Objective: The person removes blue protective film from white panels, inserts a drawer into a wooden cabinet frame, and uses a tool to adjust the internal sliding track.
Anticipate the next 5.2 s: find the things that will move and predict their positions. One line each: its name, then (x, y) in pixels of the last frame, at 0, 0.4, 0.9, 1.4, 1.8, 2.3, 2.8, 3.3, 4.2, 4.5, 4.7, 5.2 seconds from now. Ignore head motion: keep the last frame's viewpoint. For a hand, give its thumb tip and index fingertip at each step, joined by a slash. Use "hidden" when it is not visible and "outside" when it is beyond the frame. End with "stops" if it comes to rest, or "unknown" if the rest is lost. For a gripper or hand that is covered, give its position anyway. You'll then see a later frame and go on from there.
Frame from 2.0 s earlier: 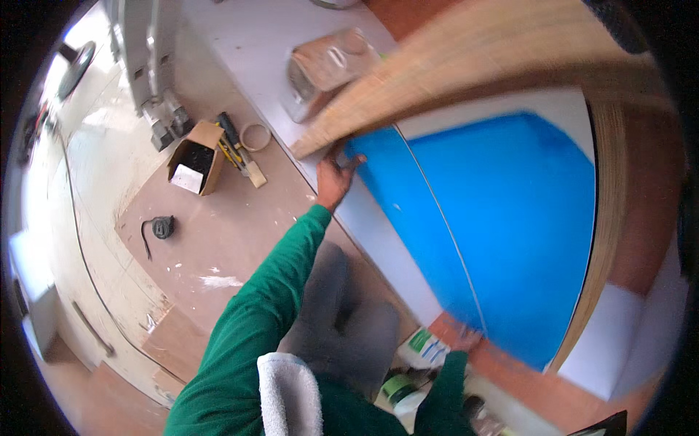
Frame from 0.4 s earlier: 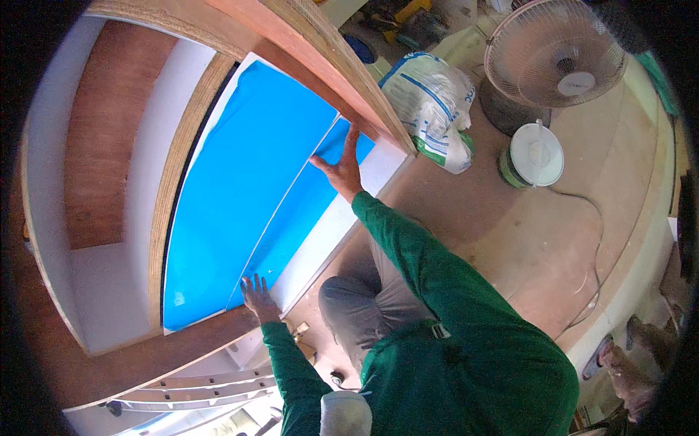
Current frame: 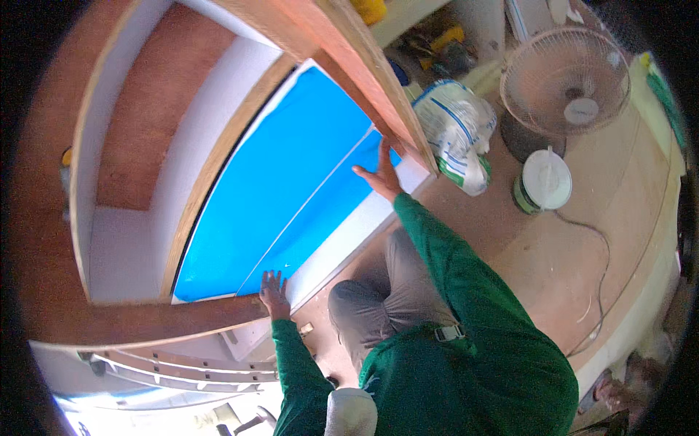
left hand: (264, 279)/(266, 270) (322, 337)/(322, 334) (245, 289)/(229, 278) (193, 176)/(190, 159) (201, 173)/(195, 156) (211, 174)/(193, 158) (213, 171)/(192, 157) (208, 176)/(193, 163) (203, 211)/(193, 202) (212, 219)/(203, 214) (215, 211)/(207, 208) (215, 217)/(207, 215)
right hand: (353, 167)/(386, 136) (461, 257)/(462, 247) (464, 279)/(461, 275) (437, 206)/(418, 218) (457, 250)/(450, 249) (474, 298)/(467, 290) (440, 303)/(434, 297) (452, 284)/(448, 275) (422, 208)/(425, 200) (446, 227)/(448, 222) (461, 239)/(460, 235) (445, 224)/(444, 218)

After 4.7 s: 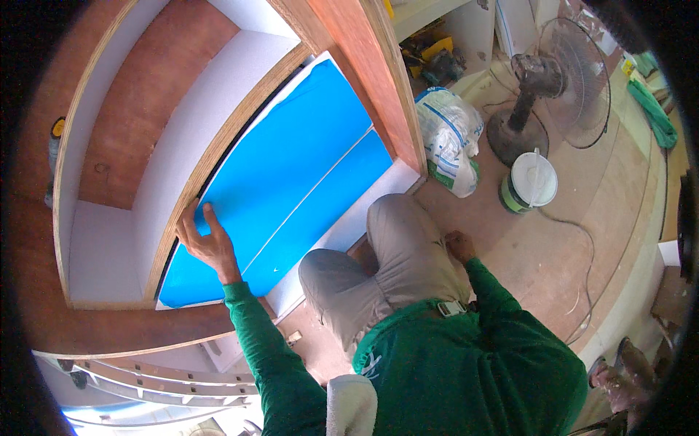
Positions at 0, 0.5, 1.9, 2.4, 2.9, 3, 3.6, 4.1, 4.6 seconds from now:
large white drawer front with blue protective film: (265, 183) (262, 186) (241, 209) (249, 205) (240, 219) stops
left hand: (207, 202)/(197, 199) (205, 210)/(196, 207) (246, 259)/(254, 260) (262, 256)/(268, 250) (261, 253)/(266, 252) (252, 267)/(257, 268) (197, 305)/(198, 310) (192, 300)/(196, 304) (190, 301)/(193, 305)
right hand: (447, 239)/(447, 236) (433, 224)/(432, 219) (238, 150)/(236, 145) (243, 162)/(231, 147) (257, 153)/(246, 134) (274, 139)/(271, 114) (350, 106)/(368, 87) (352, 102)/(361, 88) (355, 97)/(364, 85)

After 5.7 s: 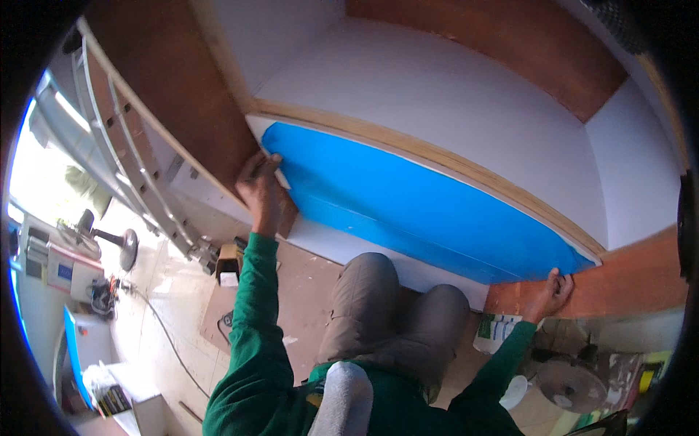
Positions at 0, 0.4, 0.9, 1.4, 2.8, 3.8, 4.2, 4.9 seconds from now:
large white drawer front with blue protective film: (415, 198) (410, 192) (410, 192) (413, 192) (472, 205) stops
left hand: (279, 158)/(272, 154) (280, 157)/(273, 153) (279, 158)/(272, 152) (278, 156)/(271, 154) (324, 197)/(308, 184) (320, 182)/(325, 179) (328, 181)/(332, 180) (327, 191)/(334, 186)
right hand: (558, 271)/(564, 271) (559, 269)/(563, 268) (560, 269)/(564, 270) (560, 267)/(562, 269) (511, 274)/(527, 277) (501, 271)/(508, 265) (501, 281)/(503, 263) (496, 280)/(501, 261)

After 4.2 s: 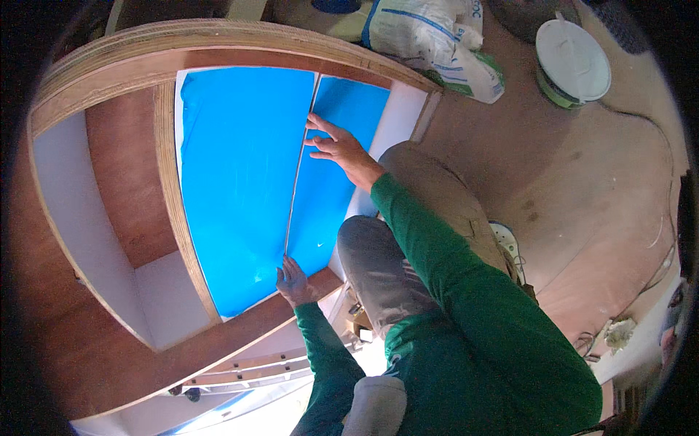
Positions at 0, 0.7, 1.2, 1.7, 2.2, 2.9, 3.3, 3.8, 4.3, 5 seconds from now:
large white drawer front with blue protective film: (240, 183) (240, 183) (240, 183) (235, 190) (246, 177) (254, 176) (259, 183) (254, 179) (254, 173) (273, 184)
left hand: (275, 269)/(281, 260) (280, 271)/(280, 263) (304, 269)/(300, 265) (219, 286)/(203, 289) (217, 250)/(204, 257) (216, 237)/(201, 248) (217, 240)/(198, 244) (213, 242)/(194, 245) (209, 242)/(192, 245) (267, 290)/(268, 299)
right hand: (312, 137)/(310, 117) (311, 145)/(303, 126) (325, 137)/(310, 118) (316, 141)/(308, 127) (326, 131)/(320, 128) (317, 140)/(319, 124) (211, 109)/(207, 68) (261, 138)/(260, 97) (354, 162)/(353, 146) (315, 70)/(319, 50)

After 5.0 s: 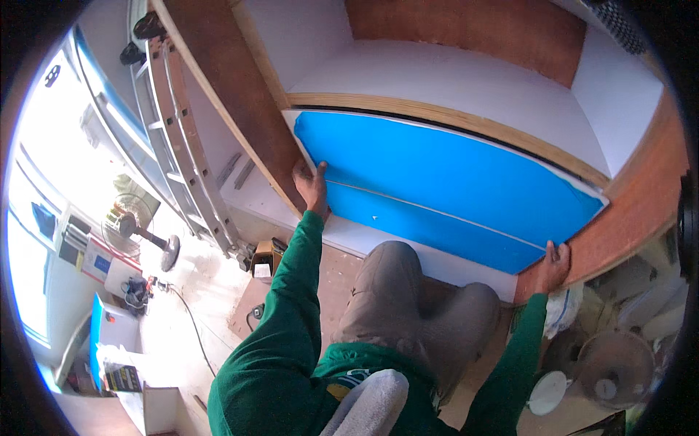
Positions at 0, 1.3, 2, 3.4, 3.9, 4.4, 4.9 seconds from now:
large white drawer front with blue protective film: (437, 169) (435, 171) (428, 179) (442, 169) (463, 163) stops
left hand: (323, 163)/(304, 160) (292, 131)/(278, 120) (293, 124)/(286, 110) (291, 130)/(282, 118) (343, 176)/(322, 170) (374, 161)/(362, 144) (428, 138)/(422, 114)
right hand: (549, 242)/(558, 242) (567, 219)/(584, 211) (560, 190)/(575, 179) (560, 185)/(575, 172) (555, 212)/(586, 201) (523, 246)/(550, 248) (523, 228)/(549, 242)

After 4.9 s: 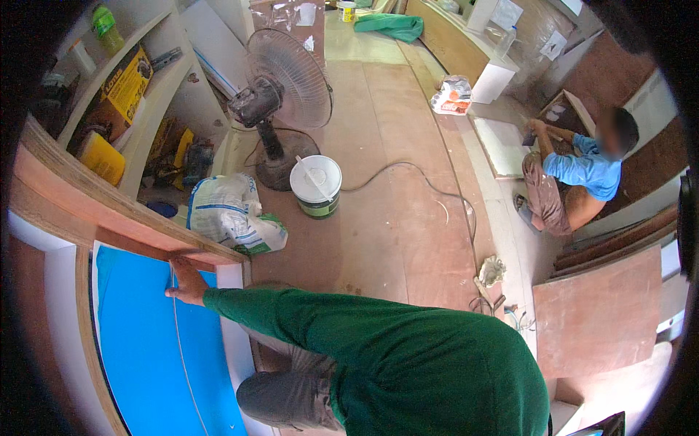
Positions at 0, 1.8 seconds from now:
left hand: outside (84, 389)/(81, 387)
right hand: (168, 295)/(171, 254) (237, 372)/(228, 362)

